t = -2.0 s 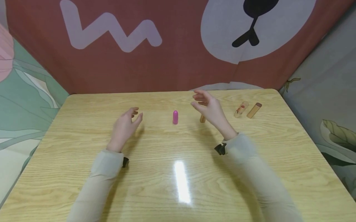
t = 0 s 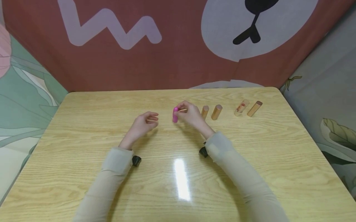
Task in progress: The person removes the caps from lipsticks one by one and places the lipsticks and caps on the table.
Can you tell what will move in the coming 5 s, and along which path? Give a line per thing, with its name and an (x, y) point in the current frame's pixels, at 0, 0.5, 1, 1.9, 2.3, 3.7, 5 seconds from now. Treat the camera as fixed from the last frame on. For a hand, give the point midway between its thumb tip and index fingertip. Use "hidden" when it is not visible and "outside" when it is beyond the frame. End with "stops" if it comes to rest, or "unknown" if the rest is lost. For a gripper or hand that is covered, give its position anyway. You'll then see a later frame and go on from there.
pink lipstick body: (175, 120) (175, 120) (175, 122) (167, 119) (167, 121) (150, 120) (136, 120)
pink lipstick cap: (175, 112) (175, 112) (176, 112) (172, 111) (174, 110) (179, 113) (179, 119)
left hand: (159, 119) (160, 119) (163, 119) (169, 118) (169, 122) (152, 114) (138, 119)
right hand: (177, 111) (175, 111) (176, 114) (171, 114) (172, 112) (180, 111) (180, 120)

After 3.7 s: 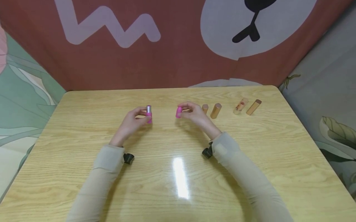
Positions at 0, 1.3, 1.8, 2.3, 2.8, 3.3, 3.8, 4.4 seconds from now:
pink lipstick body: (149, 119) (135, 119) stops
pink lipstick cap: (179, 112) (179, 118) (178, 120) stops
left hand: (151, 113) (137, 118) stops
right hand: (179, 110) (179, 119) (178, 121) (179, 121) (179, 122) (180, 120) (190, 112) (205, 103)

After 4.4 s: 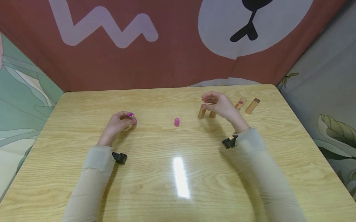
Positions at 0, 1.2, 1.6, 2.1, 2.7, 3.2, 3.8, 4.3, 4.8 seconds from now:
gold lipstick body: (201, 116) (200, 117) (198, 117) (195, 113) (188, 110) (178, 116) (174, 121) (174, 123) (173, 124)
gold lipstick cap: (203, 109) (202, 110) (201, 109) (199, 105) (194, 102) (184, 107) (180, 110) (178, 112) (177, 112)
left hand: (136, 118) (136, 118) (136, 118) (133, 112) (144, 108) (160, 114) (174, 118) (176, 120) (177, 119)
right hand: (204, 102) (203, 108) (202, 108) (200, 104) (196, 100) (188, 103) (183, 107) (181, 108) (179, 109)

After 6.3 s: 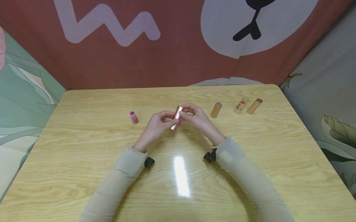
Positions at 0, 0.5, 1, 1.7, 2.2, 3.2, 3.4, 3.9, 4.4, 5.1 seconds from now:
gold lipstick body: (174, 125) (173, 124) (173, 124) (174, 125) (173, 126) (170, 124) (168, 121) (165, 121) (162, 121) (161, 122)
gold lipstick cap: (179, 111) (180, 112) (180, 112) (182, 112) (182, 111) (186, 107) (186, 108) (187, 110) (189, 110) (191, 113)
left hand: (178, 118) (180, 118) (180, 118) (180, 119) (180, 118) (175, 117) (172, 116) (167, 114) (164, 115) (163, 116)
right hand: (181, 110) (182, 111) (182, 111) (185, 112) (185, 111) (189, 106) (189, 107) (190, 108) (191, 110) (193, 112)

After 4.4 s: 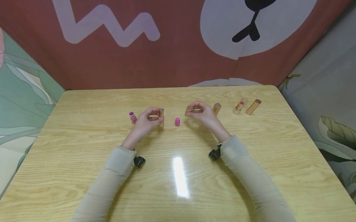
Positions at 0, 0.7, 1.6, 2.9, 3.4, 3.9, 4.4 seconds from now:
gold lipstick cap: (188, 111) (191, 114) (192, 117) stops
right hand: (190, 111) (192, 112) (194, 116) (195, 118) (195, 118) (194, 115) (197, 109)

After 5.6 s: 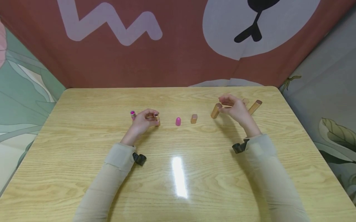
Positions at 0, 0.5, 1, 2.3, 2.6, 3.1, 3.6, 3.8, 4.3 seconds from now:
rose-gold lipstick tube: (216, 111) (216, 111) (217, 111) (198, 109) (193, 113) (187, 117) (186, 119) stops
left hand: (160, 118) (160, 116) (158, 113) (173, 109) (179, 115) (186, 120) stops
right hand: (221, 104) (220, 107) (220, 107) (204, 104) (199, 106) (192, 109) (190, 111) stops

